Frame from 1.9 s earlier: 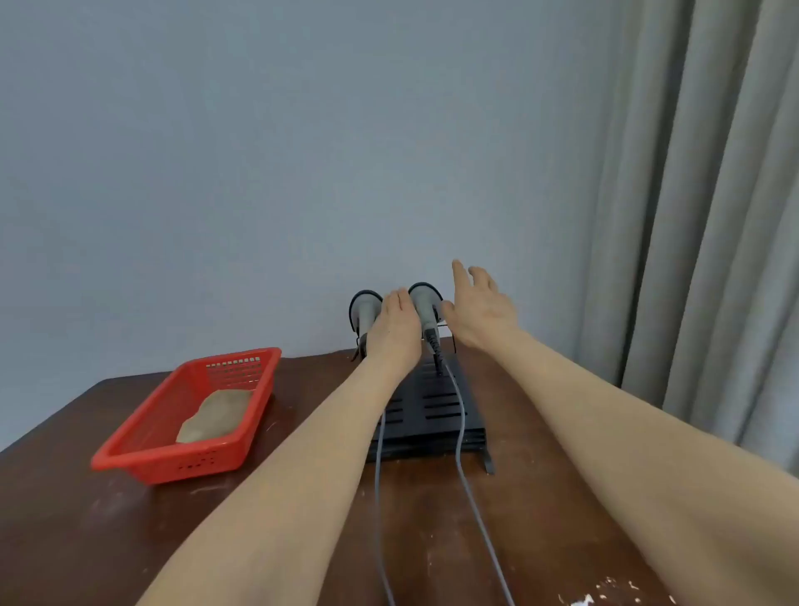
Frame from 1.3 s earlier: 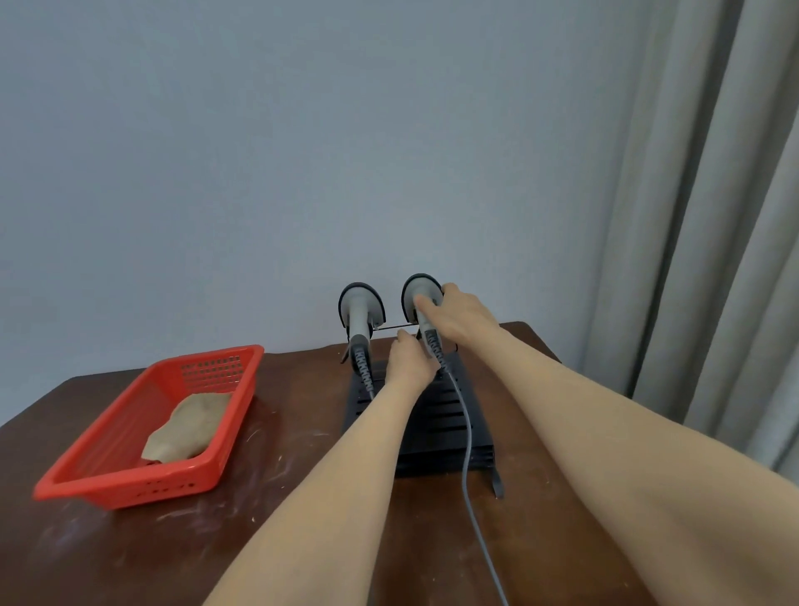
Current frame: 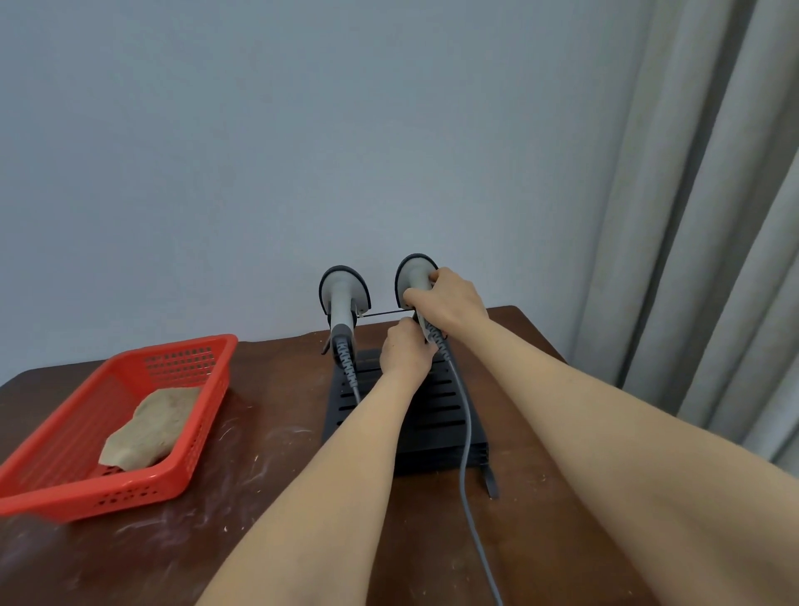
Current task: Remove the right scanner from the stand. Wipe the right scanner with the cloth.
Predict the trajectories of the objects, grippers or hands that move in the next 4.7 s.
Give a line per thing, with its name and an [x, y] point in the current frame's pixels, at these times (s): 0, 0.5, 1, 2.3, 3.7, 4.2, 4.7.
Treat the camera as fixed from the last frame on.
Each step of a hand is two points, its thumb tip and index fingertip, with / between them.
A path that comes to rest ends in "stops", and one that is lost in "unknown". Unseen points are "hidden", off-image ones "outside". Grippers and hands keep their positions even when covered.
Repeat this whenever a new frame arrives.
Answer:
gray corded barcode scanner: [421, 286] [428, 284] [427, 265] [406, 321] [414, 351] [414, 361] [412, 362]
left hand: [428, 340]/[419, 341] [429, 338]/[421, 338] [427, 337]/[414, 333] [390, 313]/[402, 328] [285, 328]/[303, 319] [267, 320]/[305, 323] [261, 324]/[301, 325]
right hand: [410, 294]/[428, 278] [419, 290]/[436, 275] [417, 273]/[438, 253] [424, 343]/[403, 347] [391, 346]/[373, 366] [385, 346]/[393, 379] [381, 346]/[391, 378]

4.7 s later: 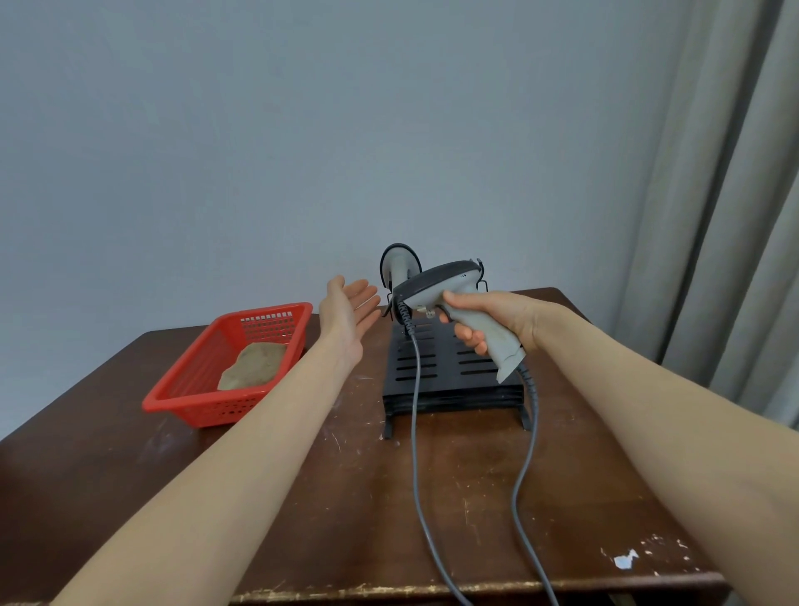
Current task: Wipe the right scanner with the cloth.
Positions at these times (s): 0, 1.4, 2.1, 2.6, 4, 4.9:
gray corded barcode scanner: [462, 307] [448, 306] [410, 293] [354, 311] [433, 271] [503, 289]
beige cloth: [253, 366] [253, 366] [253, 366] [270, 365] [359, 244] [480, 285]
left hand: [343, 281]/[372, 285] [317, 259]/[366, 285] [300, 270]/[332, 291] [259, 351]/[256, 339] [327, 229]/[337, 239] [488, 291]/[501, 256]
right hand: [438, 294]/[445, 321] [420, 302]/[431, 322] [382, 282]/[387, 305] [323, 299]/[333, 317] [415, 235]/[406, 274] [505, 237]/[466, 268]

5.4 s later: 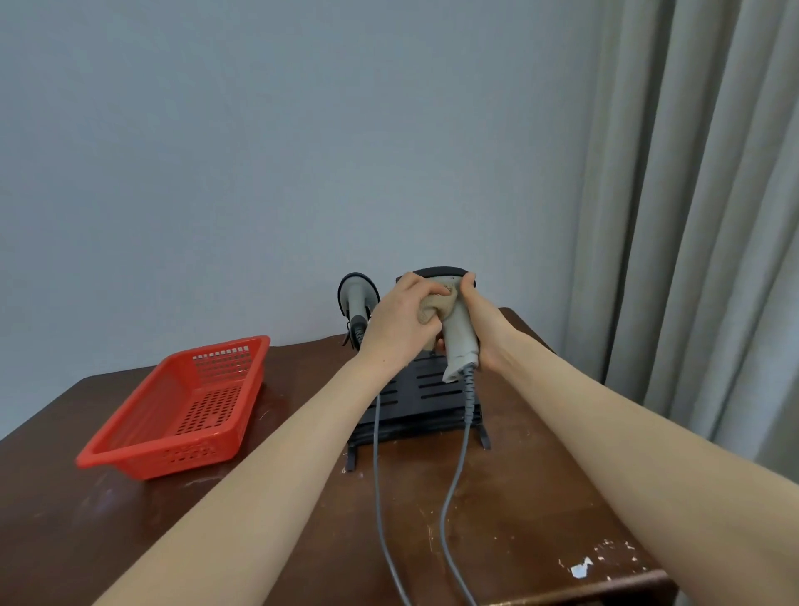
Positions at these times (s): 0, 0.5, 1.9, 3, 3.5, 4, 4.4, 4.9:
gray corded barcode scanner: [457, 315] [449, 320] [441, 308] [436, 305] [441, 312] [446, 305] stops
beige cloth: [436, 309] [426, 315] [431, 335] [431, 359] [415, 324] [422, 340] [429, 344] [435, 368]
left hand: [435, 314]/[449, 291] [428, 311]/[442, 295] [440, 323]/[453, 309] [442, 340]/[471, 339] [415, 300]/[434, 286] [427, 319]/[442, 308] [438, 320]/[455, 308] [448, 349]/[468, 342]
right hand: [460, 270]/[430, 304] [450, 277]/[424, 313] [448, 279]/[417, 315] [440, 283]/[420, 314] [437, 276]/[411, 307] [450, 274]/[421, 307] [452, 276]/[422, 307] [455, 279]/[427, 313]

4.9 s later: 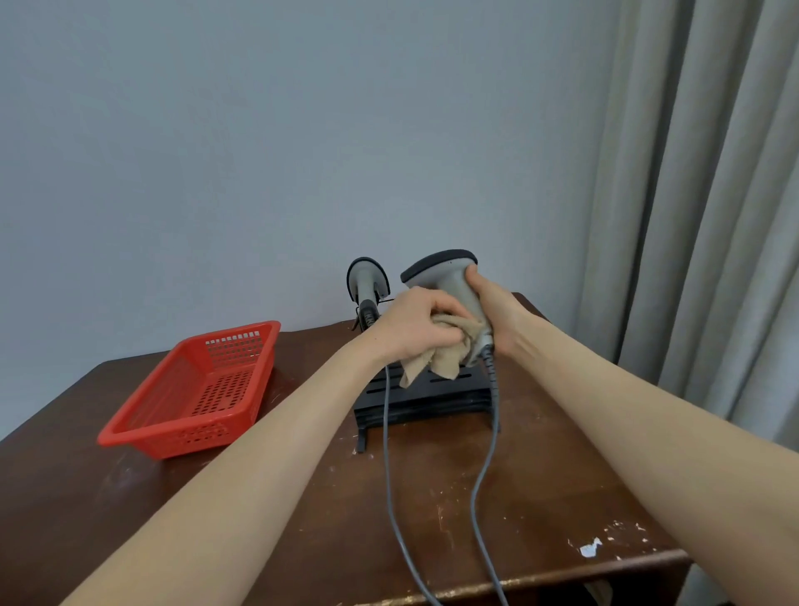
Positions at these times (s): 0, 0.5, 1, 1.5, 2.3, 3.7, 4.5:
gray corded barcode scanner: [457, 294] [456, 296] [454, 291] [455, 295] [446, 289] [433, 308] [431, 310]
beige cloth: [444, 351] [430, 315] [437, 332] [437, 340] [429, 333] [464, 323] [462, 325]
left hand: [458, 333]/[478, 326] [435, 290]/[447, 279] [446, 310]/[461, 300] [444, 316]/[461, 305] [437, 304]/[437, 304] [455, 337]/[456, 326] [447, 345]/[443, 330]
right hand: [465, 262]/[436, 298] [457, 264]/[432, 296] [455, 261]/[430, 295] [453, 264]/[429, 296] [443, 270]/[428, 291] [454, 292]/[430, 278] [454, 290]/[428, 278]

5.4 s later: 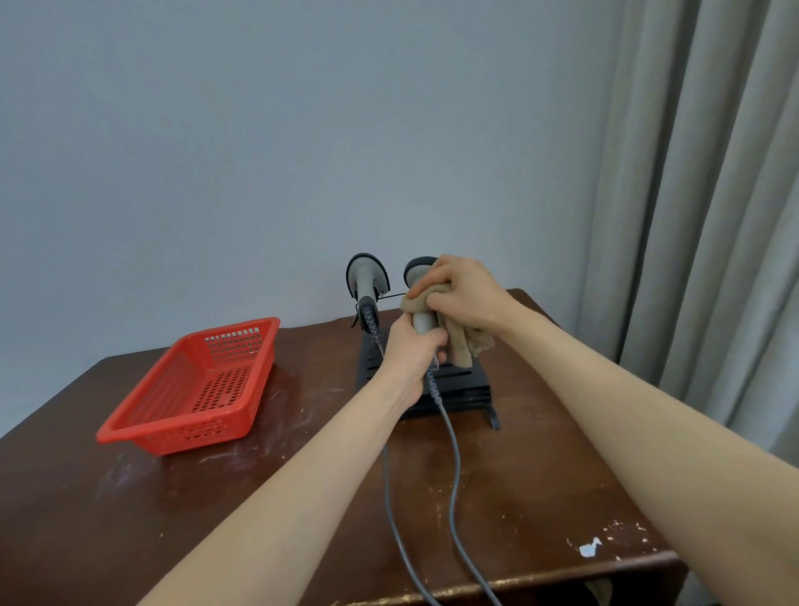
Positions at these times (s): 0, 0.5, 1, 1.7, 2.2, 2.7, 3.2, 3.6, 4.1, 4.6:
gray corded barcode scanner: [424, 310] [426, 308] [430, 305] [421, 302] [418, 302] [421, 304] [416, 301] [411, 301] [414, 298] [419, 298]
beige cloth: [458, 332] [458, 329] [460, 328] [473, 341] [459, 326] [466, 341] [468, 358] [467, 363] [468, 355] [466, 347]
left hand: [444, 338]/[448, 320] [445, 337]/[442, 310] [447, 338]/[446, 316] [418, 304]/[429, 310] [407, 307]/[426, 316] [410, 312]/[431, 318] [407, 314]/[430, 318] [402, 317]/[428, 321] [407, 315]/[436, 320] [411, 314]/[436, 318]
right hand: [429, 293]/[406, 294] [437, 281]/[410, 281] [447, 280]/[418, 275] [443, 300]/[432, 303] [437, 285]/[420, 276] [431, 298]/[413, 298] [424, 329]/[406, 333] [422, 332]/[403, 338] [431, 318]/[409, 321] [437, 309]/[415, 309]

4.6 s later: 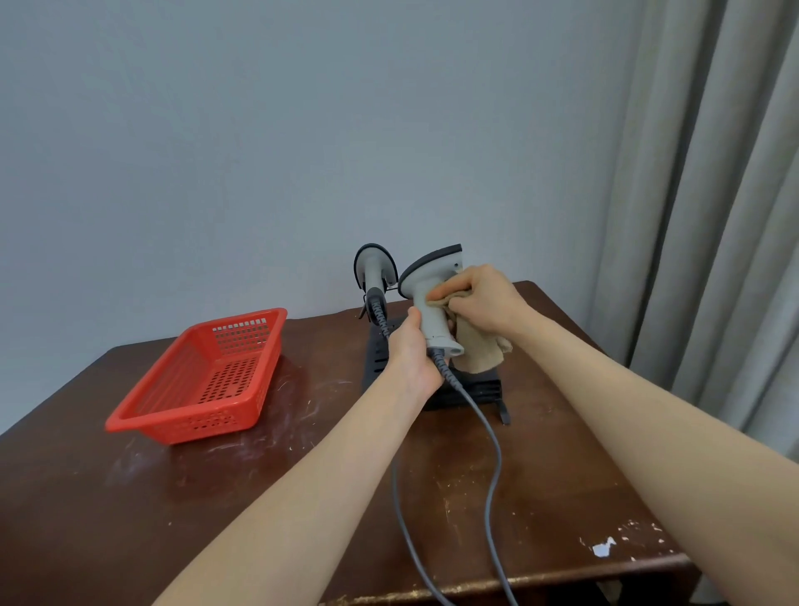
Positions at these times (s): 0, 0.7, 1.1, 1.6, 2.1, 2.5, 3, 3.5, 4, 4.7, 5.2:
gray corded barcode scanner: [428, 290] [424, 288] [428, 288] [420, 287] [412, 282] [421, 278] [424, 275] [423, 281] [433, 281] [426, 285] [423, 291]
beige cloth: [477, 340] [472, 340] [482, 340] [476, 353] [483, 367] [464, 321] [472, 335] [480, 368] [474, 345] [473, 336] [479, 352]
left hand: [420, 306]/[446, 311] [416, 301]/[440, 304] [417, 303]/[442, 305] [412, 305]/[442, 303] [400, 303]/[429, 304] [409, 309]/[442, 313] [419, 315]/[444, 314] [413, 316]/[439, 321] [421, 315]/[447, 318] [422, 325]/[445, 323] [421, 327]/[441, 323]
right hand: [447, 302]/[424, 300] [433, 305]/[412, 301] [439, 302]/[415, 302] [437, 319]/[412, 321] [450, 327]/[434, 328] [439, 278]/[425, 271] [441, 297]/[421, 297] [445, 331]/[429, 336] [438, 312]/[426, 307] [435, 298]/[423, 294] [436, 325]/[420, 322]

